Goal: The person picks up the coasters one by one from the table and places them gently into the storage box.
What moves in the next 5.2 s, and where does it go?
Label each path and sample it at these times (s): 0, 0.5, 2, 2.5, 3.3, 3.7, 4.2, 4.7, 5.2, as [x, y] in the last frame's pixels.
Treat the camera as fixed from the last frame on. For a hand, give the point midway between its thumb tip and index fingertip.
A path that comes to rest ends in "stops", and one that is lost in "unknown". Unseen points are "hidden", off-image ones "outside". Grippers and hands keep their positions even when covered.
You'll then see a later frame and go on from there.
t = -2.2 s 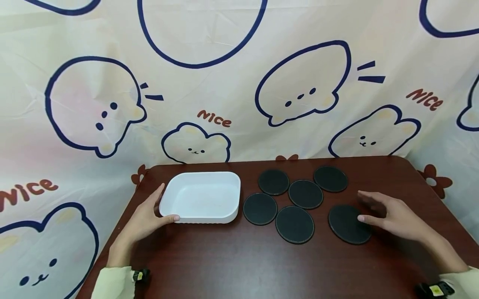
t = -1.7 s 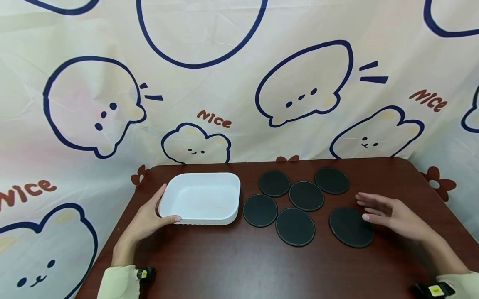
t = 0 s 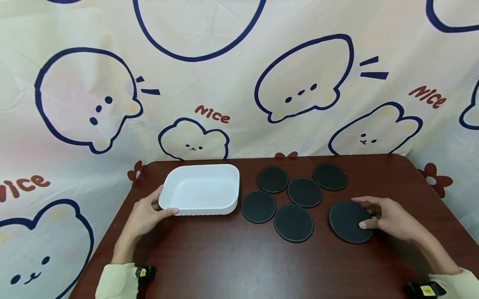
round black coaster: [350, 222] [348, 217] [320, 196] [308, 193] [295, 190] [294, 190] [288, 189] [272, 188] [257, 187]
right hand: [349, 212] [350, 205] [325, 185] [315, 182] [302, 179] [300, 179] [294, 180] [279, 178] [265, 177]

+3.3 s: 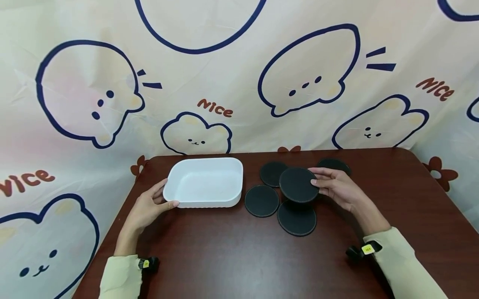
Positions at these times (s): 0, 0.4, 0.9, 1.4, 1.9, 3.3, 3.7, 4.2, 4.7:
round black coaster: [299, 184] [297, 184] [291, 183] [275, 183] [260, 182] [233, 181] [230, 180] [227, 179] [219, 178]
right hand: [305, 174] [303, 174] [298, 174] [282, 173] [268, 172] [242, 171] [240, 171] [236, 171] [227, 168]

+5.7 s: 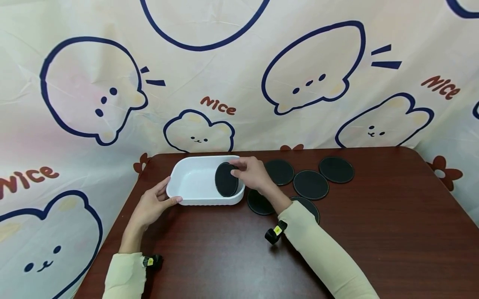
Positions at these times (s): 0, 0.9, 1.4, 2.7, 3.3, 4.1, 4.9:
right hand: [225, 167] [276, 160] [303, 157] [347, 155] [346, 153] [334, 163] [341, 165]

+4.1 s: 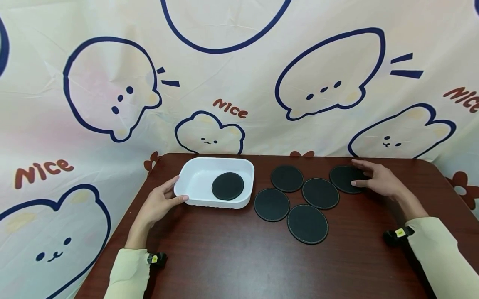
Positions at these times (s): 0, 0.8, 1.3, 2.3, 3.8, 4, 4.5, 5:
round black coaster: [347, 179] [352, 181] [355, 179] [350, 178] [334, 178] [331, 179] [313, 176] [299, 178]
right hand: [346, 172] [353, 174] [356, 170] [353, 169] [338, 168] [335, 168] [317, 167] [303, 168]

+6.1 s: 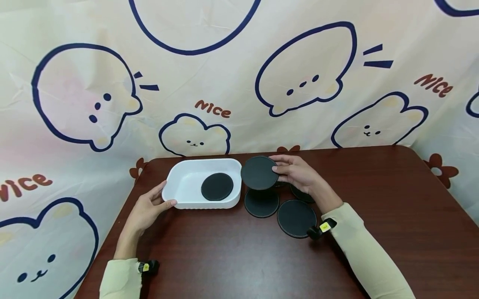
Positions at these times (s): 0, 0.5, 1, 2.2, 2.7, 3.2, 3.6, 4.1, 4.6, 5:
round black coaster: [260, 173] [248, 175] [236, 176] [216, 179] [217, 181] [222, 187] stops
right hand: [266, 162] [255, 165] [244, 166] [222, 168] [219, 169] [230, 163] [247, 164] [263, 164] [284, 164] [299, 166]

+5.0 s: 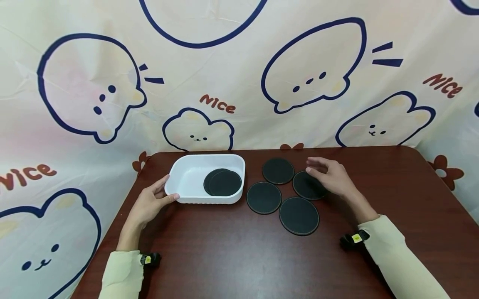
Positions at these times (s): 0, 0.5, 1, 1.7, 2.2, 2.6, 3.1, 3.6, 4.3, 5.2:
round black coaster: [310, 185] [310, 185] [310, 185] [312, 186] [316, 184] [317, 183] [316, 181] [314, 179] [311, 177] [300, 171]
right hand: [303, 164] [314, 169] [313, 173] [309, 178] [315, 177] [318, 175] [318, 171] [318, 169] [315, 167] [304, 163]

